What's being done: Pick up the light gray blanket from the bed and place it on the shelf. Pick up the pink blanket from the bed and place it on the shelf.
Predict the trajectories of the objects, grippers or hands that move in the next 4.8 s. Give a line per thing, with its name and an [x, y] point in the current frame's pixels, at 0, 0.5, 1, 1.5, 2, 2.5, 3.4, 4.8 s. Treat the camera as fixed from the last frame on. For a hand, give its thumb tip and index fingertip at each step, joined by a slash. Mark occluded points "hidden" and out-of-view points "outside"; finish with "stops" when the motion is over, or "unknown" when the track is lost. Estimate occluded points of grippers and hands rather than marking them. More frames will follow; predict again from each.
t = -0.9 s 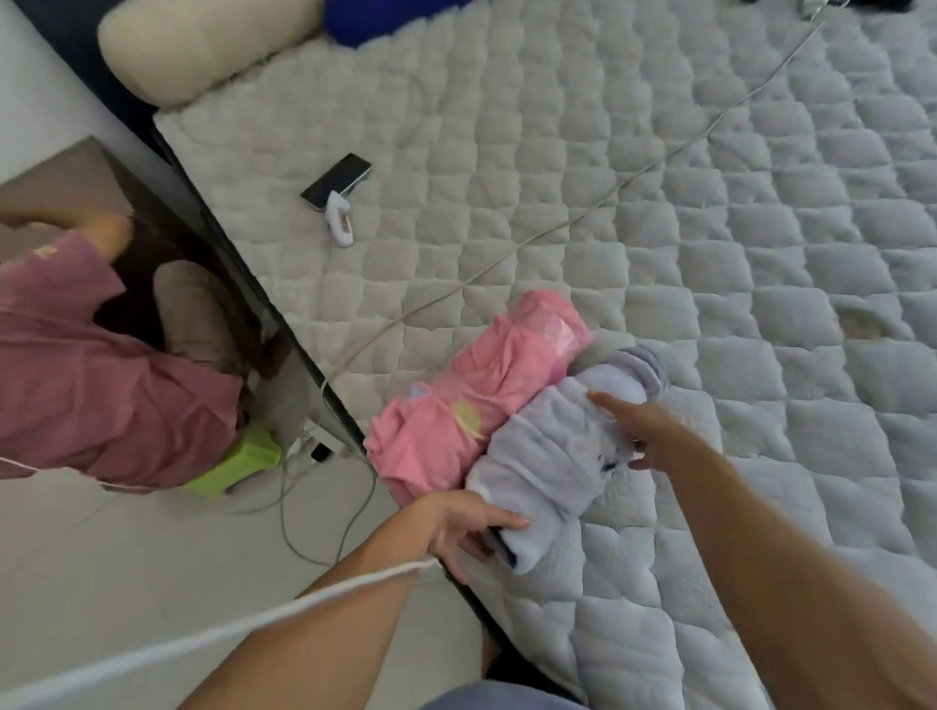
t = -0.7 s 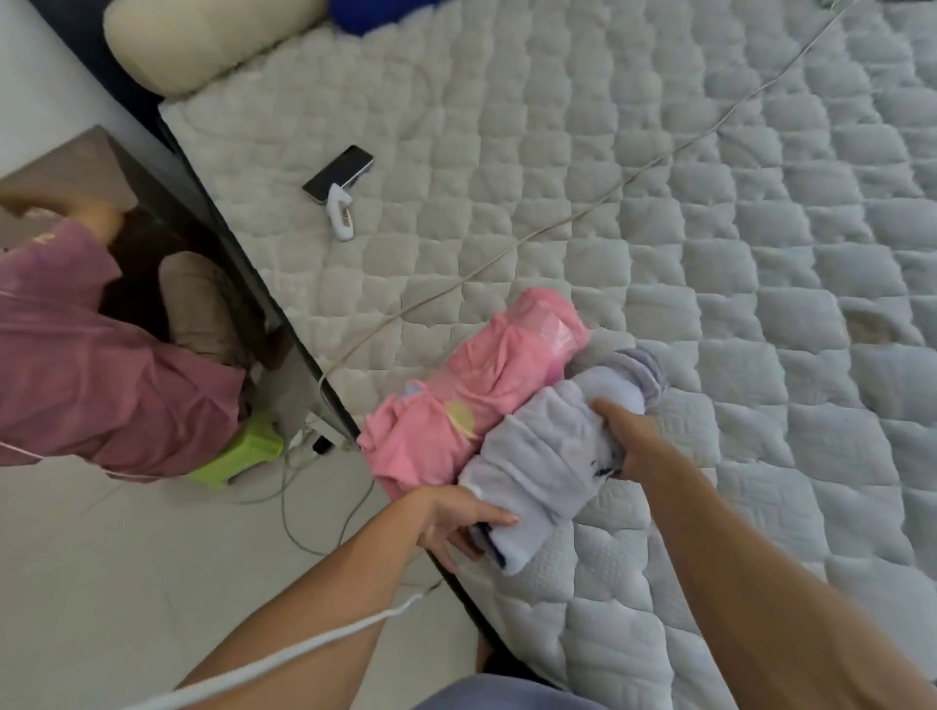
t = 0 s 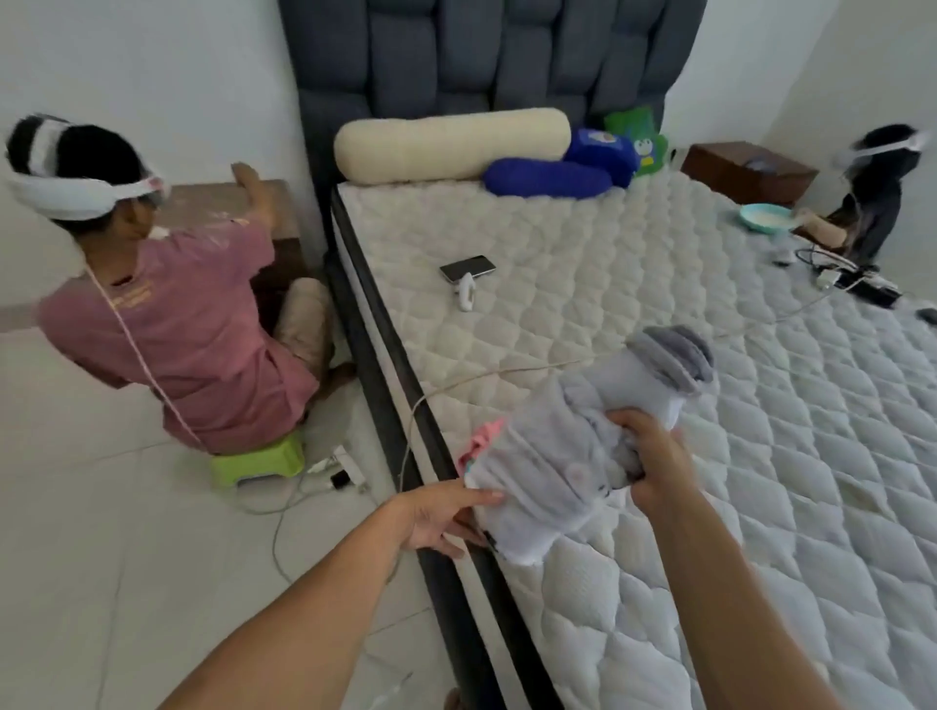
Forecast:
light gray rolled blanket: [583, 439] outside outside outside outside outside outside outside
pink rolled blanket: [482, 439] [482, 439] hidden hidden hidden hidden hidden [548, 478]
left hand: [508, 499]/[502, 497] outside outside outside outside outside outside [530, 385]/[507, 430]
right hand: [610, 415]/[631, 411] outside outside outside unknown

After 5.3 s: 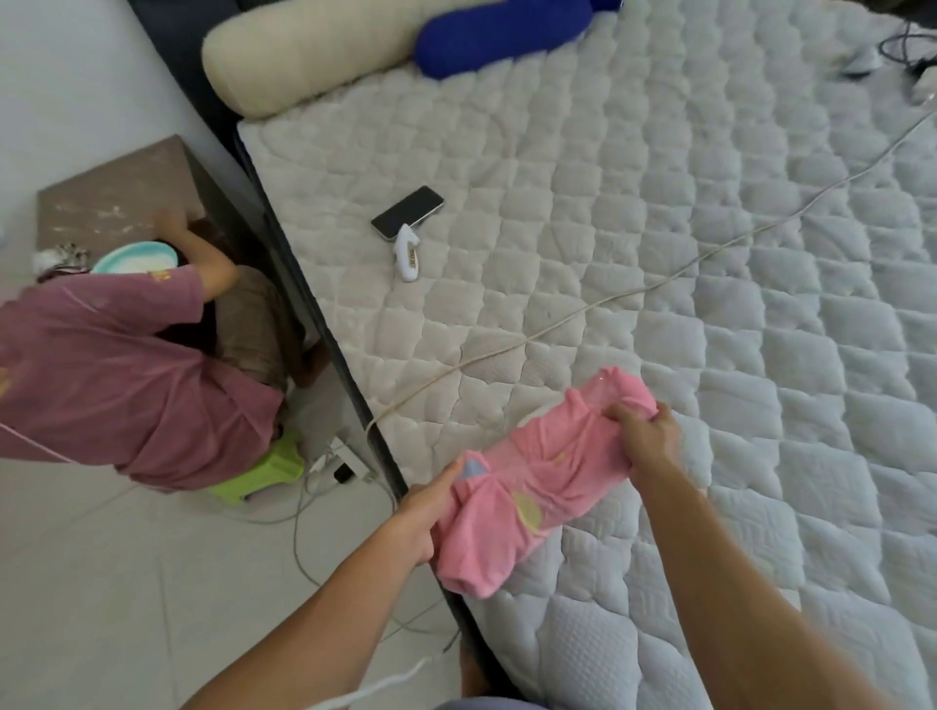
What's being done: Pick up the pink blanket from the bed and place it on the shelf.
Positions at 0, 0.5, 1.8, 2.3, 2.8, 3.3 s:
pink rolled blanket: [542, 476] [363, 508] hidden outside outside outside
left hand: [473, 451]/[472, 495] [277, 545]/[305, 566] outside outside outside outside
right hand: [604, 408]/[631, 407] [385, 429]/[409, 405] unknown

